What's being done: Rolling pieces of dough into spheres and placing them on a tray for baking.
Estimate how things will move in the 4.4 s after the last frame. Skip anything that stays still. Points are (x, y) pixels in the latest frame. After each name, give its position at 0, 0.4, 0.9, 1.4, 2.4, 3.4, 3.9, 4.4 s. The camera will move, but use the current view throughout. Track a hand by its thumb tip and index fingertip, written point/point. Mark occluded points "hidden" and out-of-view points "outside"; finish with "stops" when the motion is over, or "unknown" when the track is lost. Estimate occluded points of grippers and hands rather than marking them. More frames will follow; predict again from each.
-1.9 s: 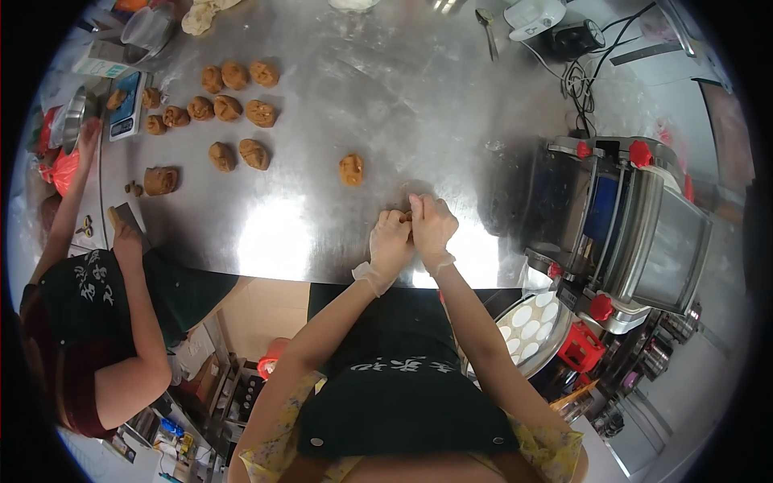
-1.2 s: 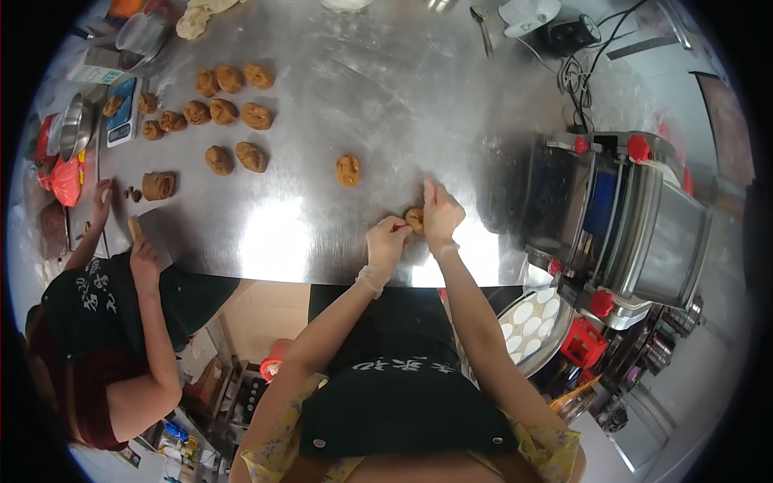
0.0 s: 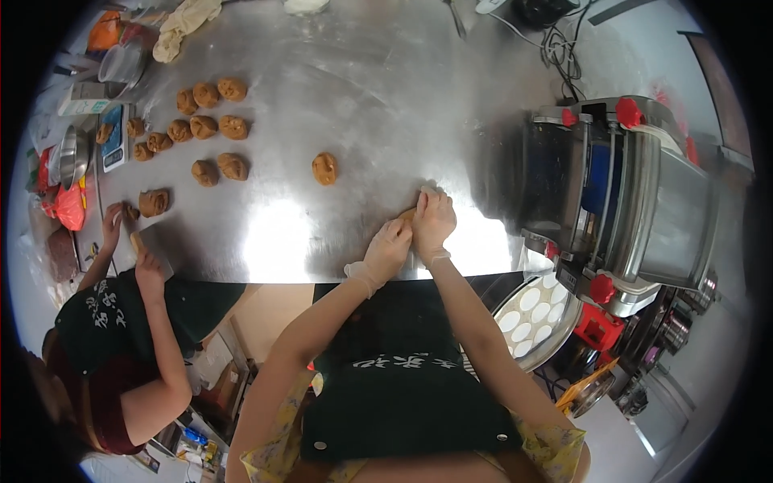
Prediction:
left hand: (408, 244)/(412, 238) (407, 239)/(411, 232) (405, 232)/(416, 220) (388, 236)/(407, 215) (409, 252)/(407, 234) (407, 232)/(403, 218) (408, 229)/(407, 212) (417, 234)/(423, 219)
right hand: (423, 197)/(427, 195) (432, 200)/(432, 198) (440, 217)/(434, 214) (416, 211)/(424, 206) (427, 231)/(428, 226) (396, 177)/(410, 192) (414, 186)/(421, 204) (435, 195)/(434, 211)

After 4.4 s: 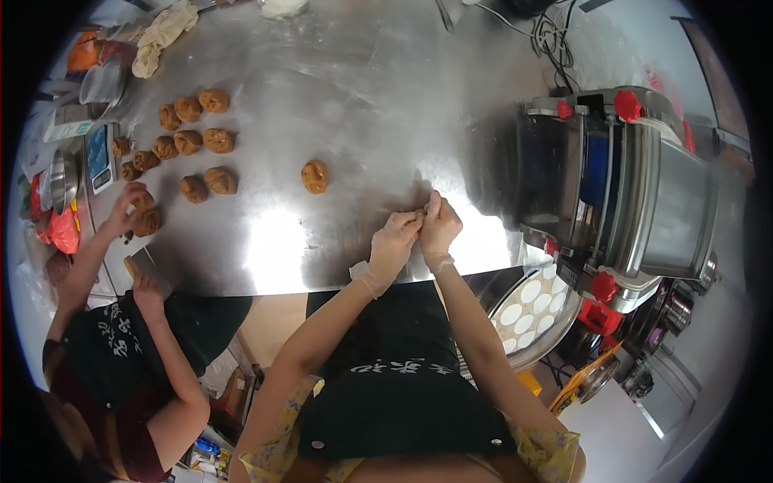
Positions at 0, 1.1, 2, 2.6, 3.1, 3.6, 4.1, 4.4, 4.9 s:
brown dough piece: (419, 217) (421, 240) (408, 225) (406, 234) (404, 219) (401, 232) (400, 237) (406, 249) (390, 236)
left hand: (415, 234)/(420, 218) (413, 254)/(425, 232) (405, 236)/(414, 209) (403, 249)/(412, 223) (400, 235)/(410, 210) (399, 240)/(408, 215) (398, 252)/(408, 226) (405, 267)/(418, 234) (408, 242)/(406, 229)
right hand: (431, 193)/(432, 209) (440, 217)/(437, 225) (428, 194)/(426, 205) (429, 208)/(427, 222) (424, 195)/(424, 206) (424, 198)/(423, 212) (424, 216)/(421, 223) (430, 234)/(428, 234) (424, 244)/(422, 227)

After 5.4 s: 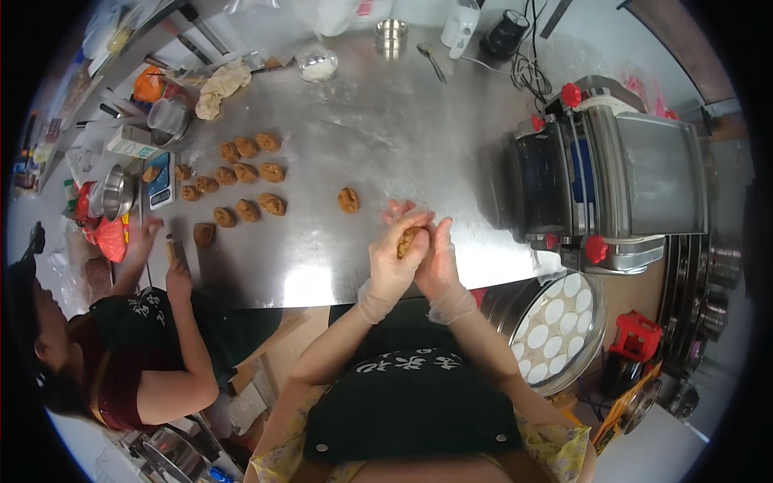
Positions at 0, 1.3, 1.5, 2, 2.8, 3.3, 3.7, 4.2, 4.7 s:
brown dough piece: (408, 242) (411, 227) (420, 229) (442, 233) (439, 252) (397, 280) (390, 280) (400, 266) (408, 252)
left hand: (426, 242)/(418, 219) (428, 221)/(419, 183) (429, 222)/(425, 183) (443, 229)/(440, 186) (443, 249)/(437, 210) (397, 269)/(400, 234) (386, 267)/(389, 242) (375, 261)/(362, 231) (396, 272)/(398, 236)
right hand: (445, 220)/(408, 205) (432, 197)/(394, 195) (448, 196)/(410, 186) (455, 203)/(422, 188) (455, 220)/(422, 203) (413, 255)/(383, 244) (404, 259)/(380, 255) (403, 249)/(417, 225) (427, 261)/(439, 238)

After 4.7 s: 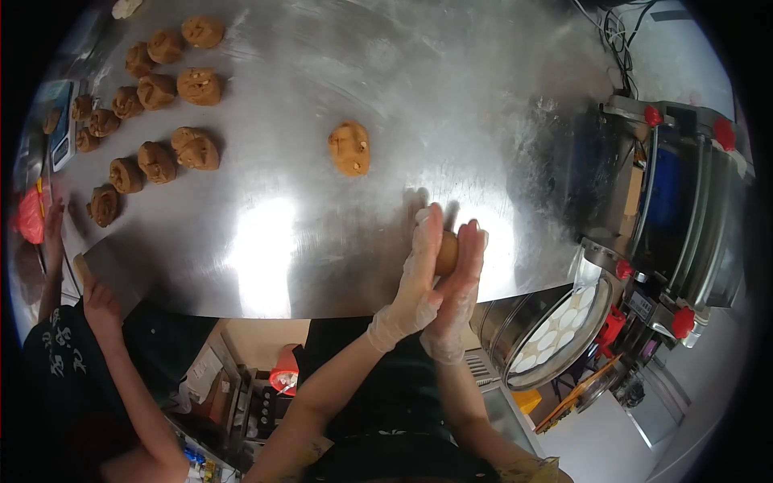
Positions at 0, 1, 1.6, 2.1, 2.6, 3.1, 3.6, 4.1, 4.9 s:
brown dough piece: (446, 252) (449, 236) (449, 243) (449, 249) (444, 251) (439, 254) (429, 270) (438, 268) hidden
left hand: (434, 302)/(423, 212) (452, 277)/(433, 186) (452, 267)/(437, 179) (447, 289)/(431, 204) (449, 273)/(439, 187) (444, 303)/(422, 217) (429, 291)/(413, 207) unknown
right hand: (482, 282)/(487, 226) (463, 267)/(465, 189) (467, 275)/(461, 198) (475, 261)/(468, 187) (463, 258)/(457, 187) unknown

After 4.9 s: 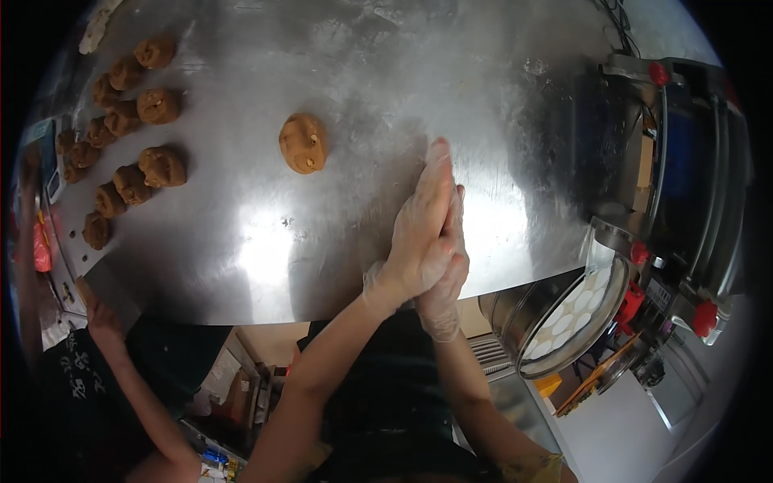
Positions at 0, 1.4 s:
right hand: (459, 271)/(454, 191) (461, 238)/(453, 175)

